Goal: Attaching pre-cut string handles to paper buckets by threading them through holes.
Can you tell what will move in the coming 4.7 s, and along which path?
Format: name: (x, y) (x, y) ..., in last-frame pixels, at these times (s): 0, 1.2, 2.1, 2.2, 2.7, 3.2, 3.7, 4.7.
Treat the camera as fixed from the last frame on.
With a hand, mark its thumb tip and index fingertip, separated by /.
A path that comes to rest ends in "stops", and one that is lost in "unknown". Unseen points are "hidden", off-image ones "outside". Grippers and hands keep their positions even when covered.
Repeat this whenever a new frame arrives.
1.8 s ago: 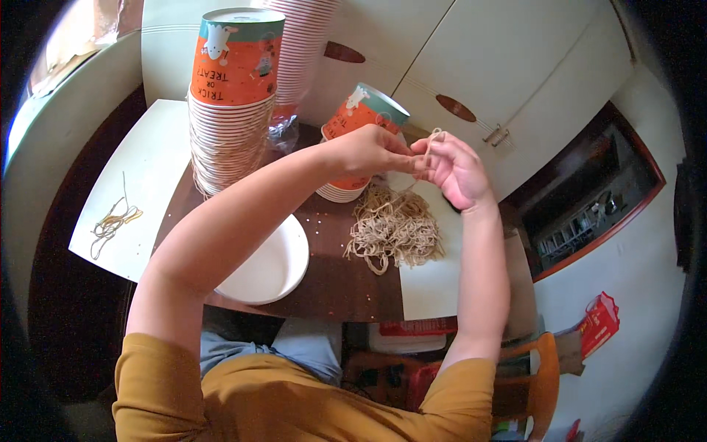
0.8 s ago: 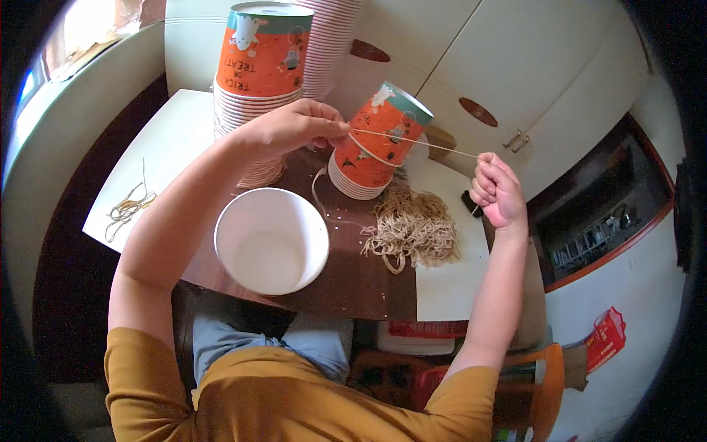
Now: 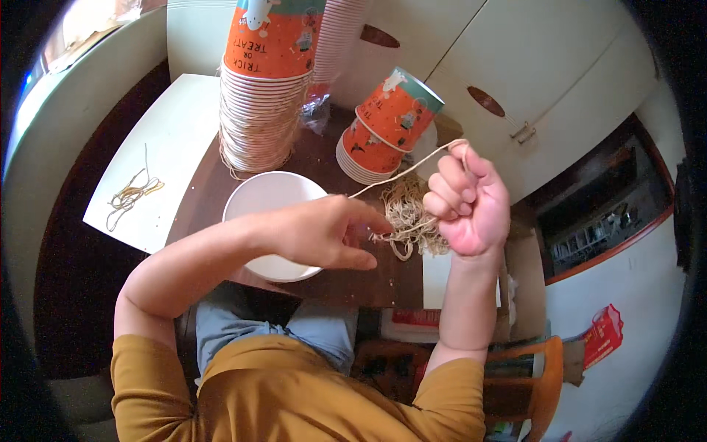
orange Halloween paper bucket: (274, 204) (274, 204) (283, 238) (302, 237) (298, 242) (299, 244) (298, 243) (297, 213)
beige string handle: (407, 171) (310, 216) (348, 224) (360, 220) (270, 224) (268, 212) (263, 210) (252, 245)
left hand: (373, 265)/(384, 229) (299, 218)/(290, 219) (314, 198)/(319, 188) (287, 186)/(289, 183) (249, 225)/(253, 212) (250, 213)/(253, 206) (251, 214)/(256, 206) (243, 242)/(254, 248)
right hand: (471, 146)/(472, 165) (301, 221)/(298, 189) (350, 228)/(351, 226) (357, 222)/(358, 221) (271, 223)/(271, 227) (268, 210)/(269, 216) (267, 209)/(269, 218) (298, 278)/(302, 255)

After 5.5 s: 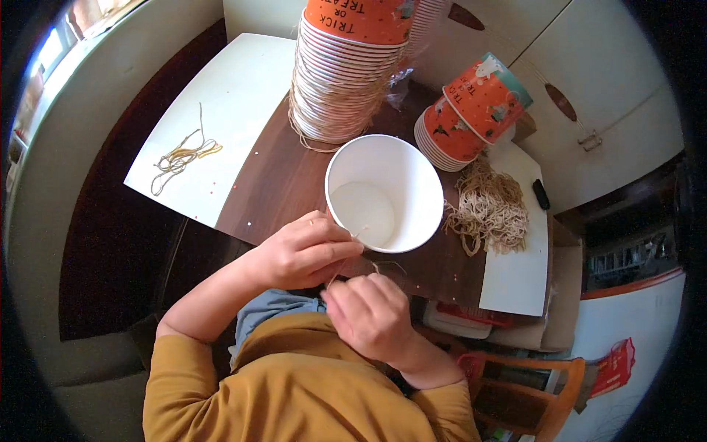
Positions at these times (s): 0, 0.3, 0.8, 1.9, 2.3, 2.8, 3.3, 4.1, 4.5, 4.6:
orange Halloween paper bucket: (382, 196) (382, 196) (378, 203) (327, 174) (326, 177) (329, 173) (334, 171) (329, 167) (327, 171) (326, 173)
beige string handle: (351, 254) (349, 245) (345, 253) (328, 236) (328, 237) (331, 233) (332, 234) (338, 233) (320, 243) (320, 244)
left hand: (344, 259)/(359, 247) (333, 260)/(350, 250) (336, 260)/(336, 258) (317, 246)/(317, 236) (320, 248)/(320, 240) (317, 245)/(317, 237) (331, 250)/(328, 231) (321, 246)/(321, 242) (315, 261)/(319, 261) (317, 264)/(319, 268)
right hand: (333, 295)/(334, 288) (375, 266)/(373, 238) (359, 271)/(359, 262) (342, 233)/(328, 228) (339, 237)/(327, 230) (347, 231)/(332, 230) (346, 231)/(336, 231) (361, 218)/(350, 217) (339, 246)/(345, 221) (330, 250)/(328, 232)

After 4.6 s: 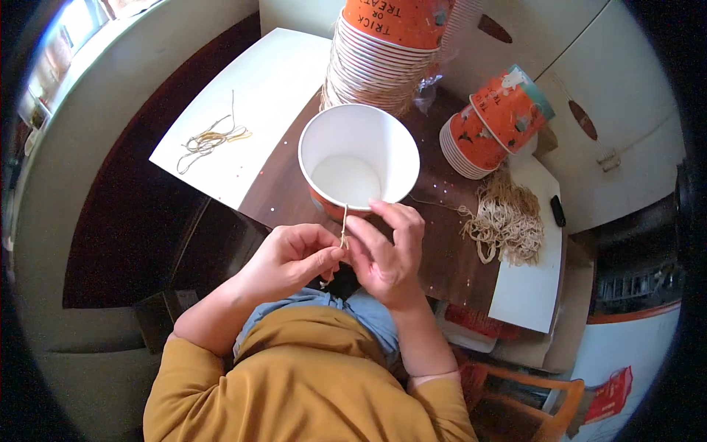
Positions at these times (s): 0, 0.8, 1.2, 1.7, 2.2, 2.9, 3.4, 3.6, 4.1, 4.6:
orange Halloween paper bucket: (358, 161) (385, 191) (411, 210) (411, 210) (411, 210) (390, 205) (390, 209) stops
beige string handle: (344, 232) (377, 256) (402, 220) (435, 165) (406, 179) (404, 249) stops
left hand: (339, 251)/(340, 256) (320, 293)/(320, 283) (396, 205)/(378, 204) (366, 166)/(355, 187) (403, 160)/(387, 177) (366, 149)/(360, 145) (367, 152)/(358, 148) (368, 151)/(359, 147) (369, 151)/(361, 147) (363, 153)/(357, 147)
right hand: (352, 239)/(353, 220) (424, 243)/(423, 238) (449, 247)/(439, 179) (483, 160)/(473, 177) (380, 170)/(375, 129) (416, 174)/(418, 172) (414, 176)/(415, 174) stops

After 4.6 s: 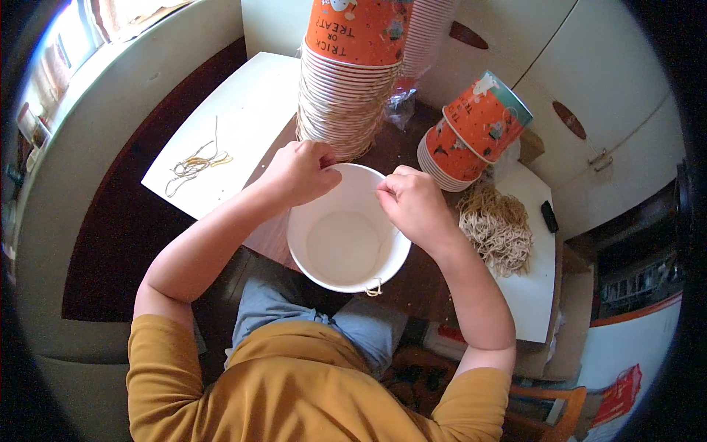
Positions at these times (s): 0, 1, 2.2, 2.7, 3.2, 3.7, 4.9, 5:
orange Halloween paper bucket: (348, 230) (372, 248) (372, 252) (357, 229) (358, 229) (356, 226) (370, 218) (360, 207)
beige string handle: (377, 271) (365, 207) (337, 210) (322, 228) (337, 240) (326, 223) (348, 244) (339, 245)
left hand: (331, 174)/(328, 168) (327, 212)/(335, 204) (324, 213)/(334, 204) (304, 229)/(304, 232) (332, 239)/(338, 236) (312, 230)/(315, 229) (329, 257)/(329, 255) (329, 256)/(325, 251)
right hand: (382, 192)/(381, 192) (369, 205)/(370, 200) (343, 213)/(345, 220) (336, 291)/(359, 253) (349, 244)/(348, 238) (347, 243)/(346, 232) (349, 268)/(350, 263) (347, 263)/(348, 255)

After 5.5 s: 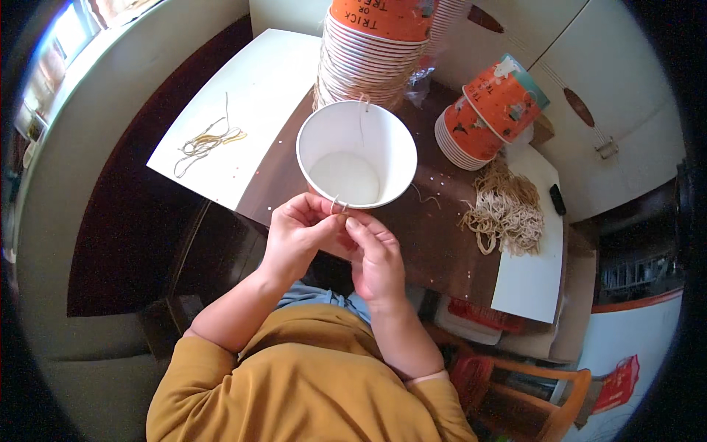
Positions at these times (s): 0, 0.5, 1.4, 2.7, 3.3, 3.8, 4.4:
orange Halloween paper bucket: (356, 155) (357, 155) (361, 155) (356, 147) (361, 163) (383, 185) hidden
beige string handle: (360, 149) (354, 156) (349, 159) (358, 151) (325, 172) (314, 177) hidden
left hand: (337, 213)/(334, 209) (338, 217)/(339, 211) (343, 221)/(348, 211) (338, 206)/(337, 202) (308, 192)/(303, 196) (290, 182)/(294, 188) outside
right hand: (350, 222)/(340, 213) (360, 216)/(345, 208) (362, 215)/(348, 205) (348, 213)/(354, 198) (336, 216)/(342, 213) (422, 159)/(436, 137) outside

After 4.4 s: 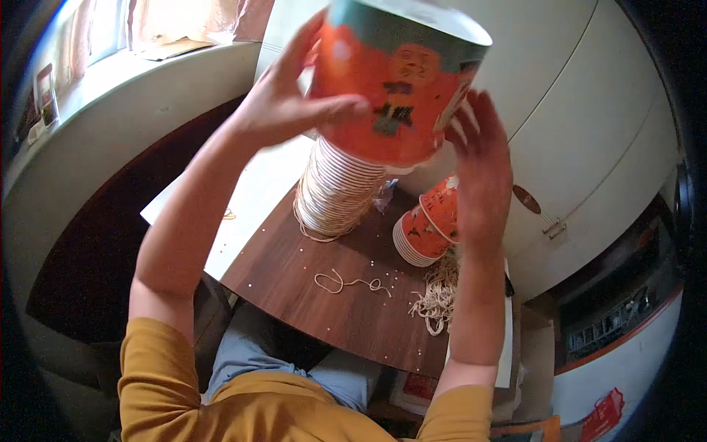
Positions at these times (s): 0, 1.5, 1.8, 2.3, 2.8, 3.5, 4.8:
orange Halloween paper bucket: (395, 83) (371, 138) stops
orange Halloween paper bucket: (444, 207) (431, 245) (319, 295) (305, 262) (339, 265) (345, 264) (336, 272)
beige string handle: (351, 283) (351, 283) (364, 282) (380, 280) (480, 267) (419, 299) (373, 305)
left hand: (360, 113)/(331, 22) (432, 400)/(494, 366) (348, 377)/(383, 348) (295, 308)/(299, 304) (331, 315)/(339, 301) (372, 331)/(373, 326) (314, 230)/(317, 217)
right hand: (446, 146)/(469, 98) (478, 261)/(461, 250) (372, 317)/(353, 314) (381, 295)/(384, 285) (501, 280)/(497, 287) (393, 319)/(391, 317) (336, 242)/(336, 247)

